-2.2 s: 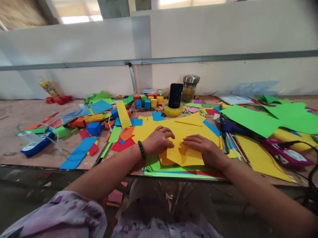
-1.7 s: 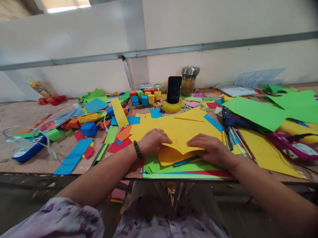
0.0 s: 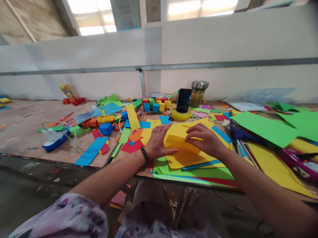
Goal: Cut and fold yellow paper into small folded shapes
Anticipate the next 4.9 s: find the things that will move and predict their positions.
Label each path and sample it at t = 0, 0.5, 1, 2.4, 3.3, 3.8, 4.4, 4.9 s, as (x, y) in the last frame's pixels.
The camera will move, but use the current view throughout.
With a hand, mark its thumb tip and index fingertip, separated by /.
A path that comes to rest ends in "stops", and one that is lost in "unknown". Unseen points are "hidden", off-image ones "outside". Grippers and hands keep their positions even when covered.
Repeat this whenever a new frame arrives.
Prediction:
yellow square paper sheet: (180, 137) (190, 149) (187, 150) (186, 144) (185, 143) (186, 136) (186, 149) (190, 156)
left hand: (178, 150)/(174, 127) (180, 159)/(181, 159) (170, 153)/(172, 154) (180, 170)/(174, 159) (166, 170)/(167, 159) (182, 146)/(177, 129) (182, 146)/(180, 142) (170, 155)/(182, 156)
right hand: (187, 140)/(187, 142) (204, 158)/(199, 158) (207, 158)/(200, 156) (208, 153)/(201, 156) (183, 140)/(185, 139) (193, 133)/(187, 131) (196, 143)/(196, 143) (211, 157)/(208, 154)

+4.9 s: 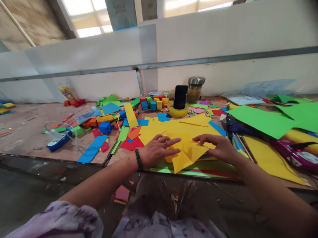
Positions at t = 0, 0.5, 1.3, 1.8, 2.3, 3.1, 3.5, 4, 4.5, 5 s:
yellow square paper sheet: (185, 149) (185, 150) (183, 143) (183, 145) (183, 143) (179, 141) (179, 144) (177, 145) (178, 143) (173, 139)
left hand: (167, 150)/(178, 150) (169, 154)/(170, 154) (174, 150)/(182, 145) (182, 168)/(183, 152) (165, 156)/(164, 152) (166, 148)/(170, 146) (167, 155)/(168, 155) (165, 156)/(167, 155) (182, 171)/(175, 157) (177, 168)/(171, 152)
right hand: (205, 150)/(202, 147) (207, 151)/(197, 150) (198, 147)/(193, 141) (192, 157)/(186, 155) (209, 148)/(204, 151) (196, 148)/(188, 150) (193, 157)/(188, 157) (196, 153)/(190, 153) (190, 155)/(183, 153) (184, 151)/(181, 150)

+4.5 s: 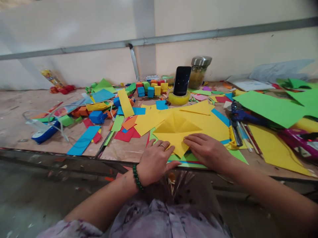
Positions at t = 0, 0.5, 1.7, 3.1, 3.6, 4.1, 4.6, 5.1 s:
yellow square paper sheet: (178, 133) (172, 129) (170, 130) stops
left hand: (181, 163)/(174, 148) (176, 160)/(170, 143) (174, 156)/(170, 148) (171, 153)/(169, 148) (171, 154)/(170, 149) (172, 153)/(170, 143) (175, 155)/(172, 146) (174, 154)/(172, 147)
right hand: (191, 146)/(183, 144) (184, 142)/(181, 141) (185, 141)/(187, 143) (178, 136)/(183, 138) stops

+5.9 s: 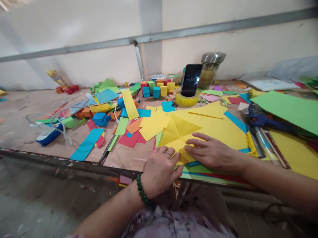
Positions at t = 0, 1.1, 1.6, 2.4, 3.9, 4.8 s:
yellow square paper sheet: (179, 136) (182, 136) (182, 136) (179, 139) (181, 137) (186, 138)
left hand: (182, 165)/(180, 156) (193, 176)/(182, 153) (187, 168)/(182, 156) (182, 166)/(179, 160) (174, 165)/(175, 162) (167, 153)/(162, 155)
right hand: (193, 156)/(188, 156) (225, 136)/(219, 141) (214, 134)/(205, 138) (189, 151)/(189, 150) (197, 142)/(209, 141) (209, 135)/(197, 130)

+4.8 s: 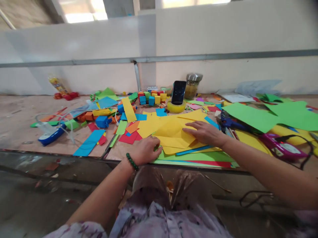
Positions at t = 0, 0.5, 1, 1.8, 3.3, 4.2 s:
yellow square paper sheet: (176, 136) (171, 137) (168, 137) stops
left hand: (161, 147)/(157, 149) (169, 158)/(169, 152) (167, 160)/(170, 154) (168, 162)/(171, 151) (168, 163)/(171, 156) (172, 167)/(171, 155)
right hand: (193, 133)/(184, 129) (182, 152)/(175, 153) (182, 146)/(180, 147) (173, 141)/(179, 143) stops

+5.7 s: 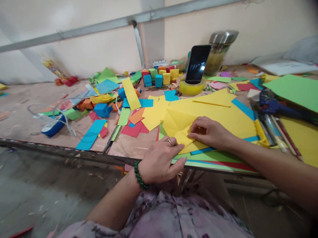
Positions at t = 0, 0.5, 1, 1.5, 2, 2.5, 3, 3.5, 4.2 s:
yellow square paper sheet: (180, 130) (180, 130) (180, 130) (181, 129) (182, 130) (181, 130) (181, 131) (183, 130) (187, 131)
left hand: (187, 158)/(186, 147) (184, 159)/(185, 152) (181, 163)/(180, 158) (184, 168)/(189, 151) (182, 166)/(188, 151) (183, 166)/(187, 152) (181, 165)/(185, 156) (181, 164)/(184, 155) (180, 162)/(184, 153)
right hand: (188, 135)/(193, 135) (188, 135)/(194, 135) (188, 133)/(194, 134) (186, 141)/(186, 126) (201, 133)/(198, 114) (200, 146)/(189, 148) (198, 145)/(183, 142) (201, 146)/(192, 146) (201, 138)/(214, 137)

